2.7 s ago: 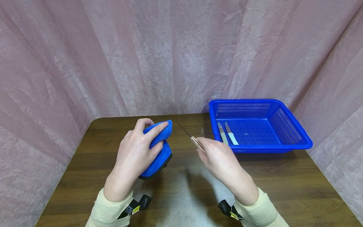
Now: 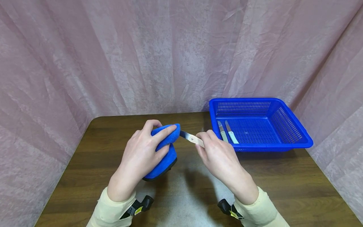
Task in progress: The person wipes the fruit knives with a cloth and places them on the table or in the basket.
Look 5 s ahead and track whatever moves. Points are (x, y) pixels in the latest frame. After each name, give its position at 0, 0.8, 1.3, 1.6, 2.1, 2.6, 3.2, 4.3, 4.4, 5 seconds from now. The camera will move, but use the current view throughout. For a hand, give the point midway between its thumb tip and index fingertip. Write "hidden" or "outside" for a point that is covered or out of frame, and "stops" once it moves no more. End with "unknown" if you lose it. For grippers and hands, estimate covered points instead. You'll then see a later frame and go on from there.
blue cleaning cloth: (164, 153) (172, 158) (173, 160) (173, 159) (171, 157) (169, 156) (166, 154) (162, 152) stops
left hand: (170, 134) (179, 141) (181, 142) (180, 142) (179, 141) (175, 139) (172, 137) (167, 134) stops

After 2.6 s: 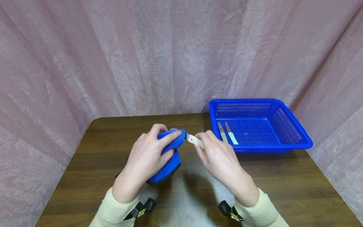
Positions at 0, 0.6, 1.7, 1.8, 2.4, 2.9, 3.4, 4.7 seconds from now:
blue cleaning cloth: (168, 156) (166, 155) (162, 152) (162, 152) (160, 151) (159, 150) (158, 149) (171, 157)
left hand: (175, 140) (172, 138) (167, 135) (167, 134) (165, 134) (164, 133) (163, 132) (178, 141)

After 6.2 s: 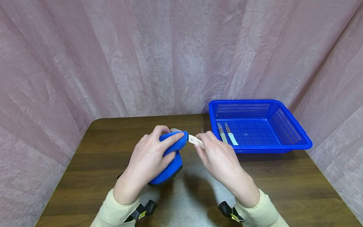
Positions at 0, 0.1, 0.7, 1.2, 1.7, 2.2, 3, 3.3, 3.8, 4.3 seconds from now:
blue cleaning cloth: (170, 158) (170, 158) (168, 156) (166, 155) (165, 153) (163, 153) (161, 152) (160, 151) (159, 150) (155, 150)
left hand: (177, 141) (177, 142) (174, 140) (172, 138) (170, 137) (168, 136) (166, 134) (165, 134) (163, 132) (159, 133)

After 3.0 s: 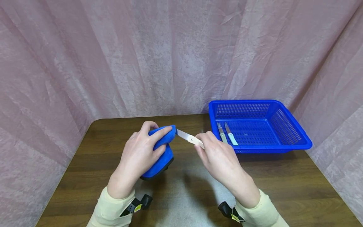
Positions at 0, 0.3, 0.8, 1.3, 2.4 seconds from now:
blue cleaning cloth: (161, 152) (160, 151) (158, 150) (155, 150) (160, 166)
fruit knife with cream handle: (191, 139) (191, 139) (191, 138) (193, 134) (225, 127)
left hand: (166, 135) (165, 134) (163, 133) (159, 133) (167, 150)
right hand: (194, 143) (194, 143) (195, 142) (198, 137) (226, 133)

